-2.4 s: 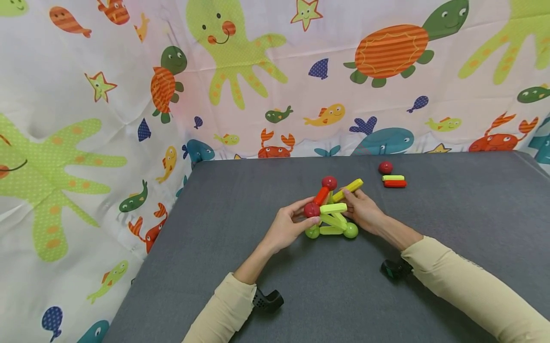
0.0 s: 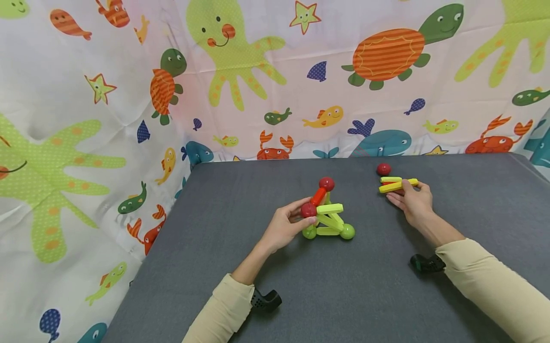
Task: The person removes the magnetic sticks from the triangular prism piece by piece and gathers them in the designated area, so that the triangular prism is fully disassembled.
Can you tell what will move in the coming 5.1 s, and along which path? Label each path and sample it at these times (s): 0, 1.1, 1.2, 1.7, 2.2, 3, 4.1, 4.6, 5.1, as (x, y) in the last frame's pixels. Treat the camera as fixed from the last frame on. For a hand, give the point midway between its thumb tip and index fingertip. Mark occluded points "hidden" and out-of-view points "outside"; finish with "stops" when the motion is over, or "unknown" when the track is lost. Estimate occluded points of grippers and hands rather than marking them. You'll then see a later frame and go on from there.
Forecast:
short light green magnetic stick: (330, 209) (330, 209) (330, 209) (330, 209) (330, 209) (330, 209) (330, 207) (338, 201) (352, 195)
right hand: (409, 179) (406, 185) (407, 185) (411, 184) (403, 176) (359, 189) (330, 206) (339, 197) (356, 190)

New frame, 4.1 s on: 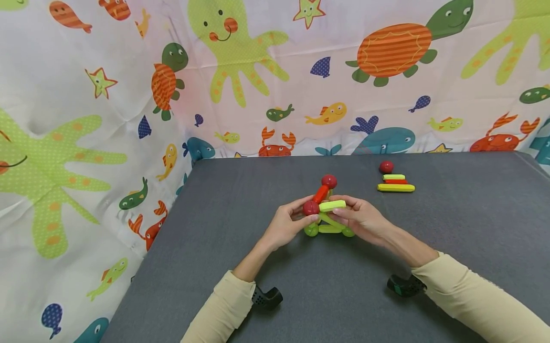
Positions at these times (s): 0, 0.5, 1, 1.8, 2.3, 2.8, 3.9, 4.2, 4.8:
short light green magnetic stick: (333, 205) (341, 199) (355, 194) (391, 186) (403, 190) (401, 193) (396, 194) stops
right hand: (333, 204) (342, 195) (359, 188) (394, 181) (406, 185) (405, 188) (400, 184) (386, 181) (357, 188)

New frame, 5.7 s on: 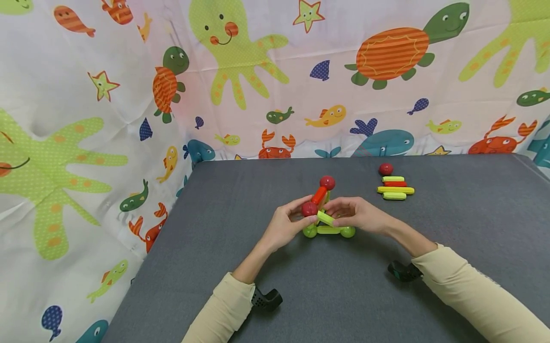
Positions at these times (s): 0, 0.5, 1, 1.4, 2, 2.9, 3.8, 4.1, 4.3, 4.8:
long light green magnetic stick: (329, 220) (329, 221) (329, 221) (333, 216) (343, 210) (357, 196) (397, 191) (402, 194) (403, 196) (400, 201)
right hand: (329, 216) (324, 220) (324, 220) (331, 214) (340, 211) (356, 191) (406, 178) (411, 181) (413, 184) (409, 192)

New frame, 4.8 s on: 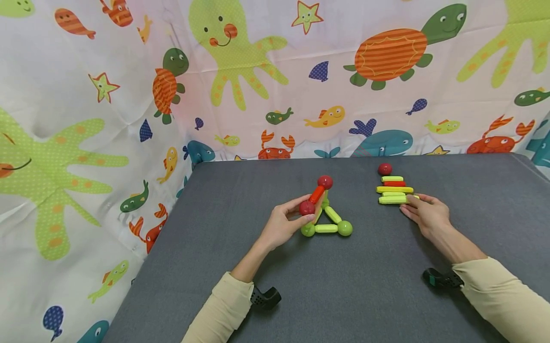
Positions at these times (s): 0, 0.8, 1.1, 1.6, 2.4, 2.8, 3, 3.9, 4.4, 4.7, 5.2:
right hand: (408, 192) (411, 196) (412, 196) (413, 194) (384, 181) (364, 170) (352, 169) (324, 182) stops

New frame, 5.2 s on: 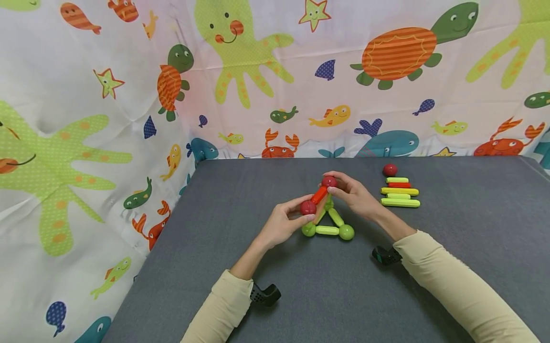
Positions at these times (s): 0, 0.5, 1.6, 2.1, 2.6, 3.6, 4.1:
red magnetic ball: (329, 182) (329, 183) (331, 179) (335, 175) (341, 174) (395, 164) (413, 164)
right hand: (327, 183) (328, 183) (330, 179) (334, 174) (343, 171) (398, 161) (415, 159)

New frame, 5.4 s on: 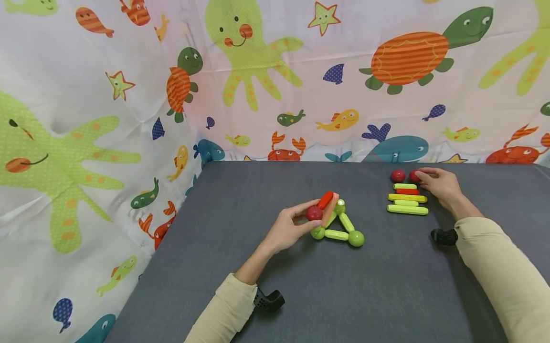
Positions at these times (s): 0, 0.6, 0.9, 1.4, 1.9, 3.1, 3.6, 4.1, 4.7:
right hand: (418, 171) (417, 170) (420, 168) (429, 165) (425, 161) (361, 180) (347, 189) (339, 198) (338, 196)

